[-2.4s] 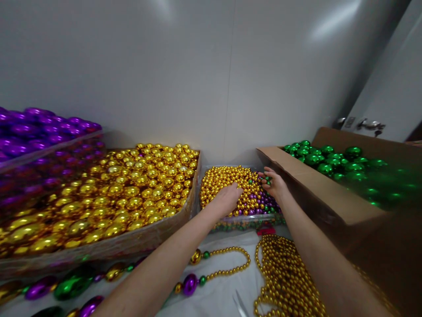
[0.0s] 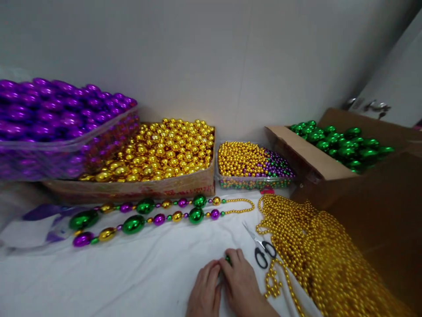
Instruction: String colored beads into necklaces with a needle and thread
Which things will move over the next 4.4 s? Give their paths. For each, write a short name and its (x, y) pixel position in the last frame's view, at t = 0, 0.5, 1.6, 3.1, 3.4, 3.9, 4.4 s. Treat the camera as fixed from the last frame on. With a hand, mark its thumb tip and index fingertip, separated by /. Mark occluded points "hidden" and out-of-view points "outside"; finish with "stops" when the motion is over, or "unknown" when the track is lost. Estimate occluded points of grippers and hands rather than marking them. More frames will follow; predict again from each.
handful of small green beads: (228, 259) (236, 283) stops
left hand: (216, 286)/(224, 268) (239, 187)/(241, 185) (247, 162)/(244, 161) (237, 150)/(244, 149) (241, 151)/(243, 149) (239, 142)/(240, 141) (239, 147)/(245, 148)
right hand: (225, 283)/(216, 268) (271, 184)/(267, 186) (270, 156)/(272, 154) (269, 159)/(268, 157) (270, 156)/(270, 154) (277, 147)/(274, 147) (278, 146)/(273, 146)

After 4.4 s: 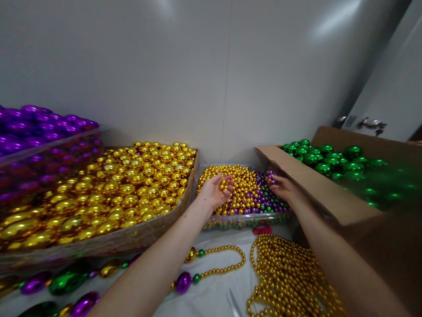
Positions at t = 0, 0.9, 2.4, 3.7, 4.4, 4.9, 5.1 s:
handful of small gold beads: (224, 185) hidden outside outside stops
handful of small purple beads: (270, 179) (277, 192) outside outside stops
left hand: (223, 176)/(231, 176) (234, 205)/(230, 204) outside outside outside outside outside
right hand: (273, 171)/(267, 170) (275, 183)/(278, 185) outside outside (73, 252)/(91, 234) (97, 243)/(106, 236) (97, 246)/(104, 237)

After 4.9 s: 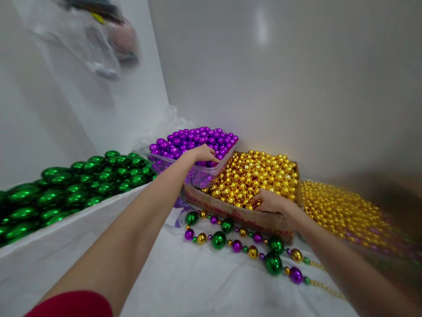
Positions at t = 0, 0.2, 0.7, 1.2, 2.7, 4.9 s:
handful of medium purple beads: hidden hidden (211, 158) (204, 155) outside hidden
handful of medium gold beads: hidden hidden hidden (257, 204) outside hidden
left hand: (218, 163)/(215, 161) (214, 167)/(213, 163) (214, 167)/(213, 159) (198, 136)/(211, 144) outside (155, 176)/(149, 170)
right hand: (252, 206)/(253, 204) (252, 207)/(251, 204) (254, 211)/(254, 208) (253, 211)/(253, 209) outside unknown

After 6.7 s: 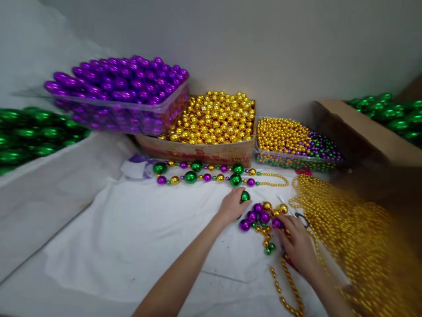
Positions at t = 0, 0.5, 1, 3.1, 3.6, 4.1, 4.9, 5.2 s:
trio of large green beads: hidden hidden hidden outside (371, 142) (290, 174) (228, 223) (228, 223)
left hand: (251, 202)/(248, 191) (251, 194)/(246, 186) (226, 200)/(226, 197) unknown
right hand: (279, 230)/(276, 218) (281, 236)/(276, 227) (284, 227)/(278, 222) outside unknown

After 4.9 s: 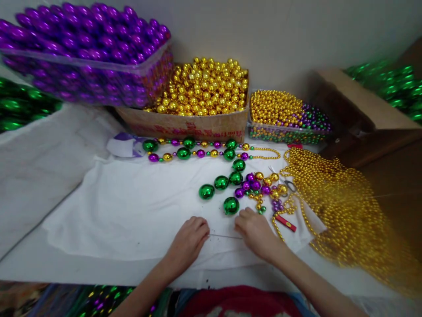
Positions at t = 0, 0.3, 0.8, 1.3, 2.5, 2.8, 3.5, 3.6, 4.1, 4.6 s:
long thin needle: (224, 236) (225, 234) (306, 216) (309, 210) (302, 212) (299, 210) (293, 212) stops
left hand: (207, 234)/(209, 237) (208, 232)/(206, 237) (244, 206)/(245, 205) (276, 209)/(279, 208) (266, 203)/(266, 198) (263, 207)/(264, 201) (261, 207)/(262, 201) (261, 207)/(262, 201) (259, 205)/(257, 201) (259, 207)/(257, 202)
right hand: (237, 224)/(238, 228) (241, 233)/(238, 238) (308, 231)/(306, 240) (318, 221)/(312, 223) (337, 219)/(338, 225) (332, 217)/(333, 221) (327, 217)/(328, 222) stops

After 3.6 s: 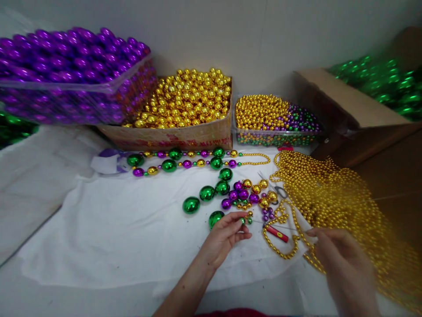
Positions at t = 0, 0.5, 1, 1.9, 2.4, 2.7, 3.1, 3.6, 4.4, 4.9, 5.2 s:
long thin needle: (277, 227) (278, 228) (277, 228) (274, 224) (282, 225) (268, 233) (271, 237) (270, 237) (263, 234) stops
small green bead: (243, 221) (241, 219) (242, 220) (282, 230) (291, 231) (279, 245) (283, 251) (283, 251) (271, 244) stops
medium gold bead: (264, 203) (264, 203) (264, 203) (264, 203) (263, 207) (242, 202) (241, 201) (240, 200) (241, 206) (245, 209) (246, 211)
left hand: (244, 223)/(246, 216) (242, 222)/(241, 216) (242, 223)/(241, 217) (262, 217)/(264, 212) (268, 213)/(267, 204) (243, 202)/(245, 194) (241, 199)/(242, 196) (240, 198)/(241, 195) (243, 206)/(241, 199) (246, 211)/(245, 201) (246, 214)/(245, 203)
right hand: (315, 232)/(317, 237) (318, 235)/(321, 240) (316, 233)/(318, 238) (282, 236)/(280, 239) (295, 243)/(292, 241) (285, 253)/(283, 257) (289, 259)/(287, 264) (290, 259)/(287, 264) (276, 252)/(273, 256) stops

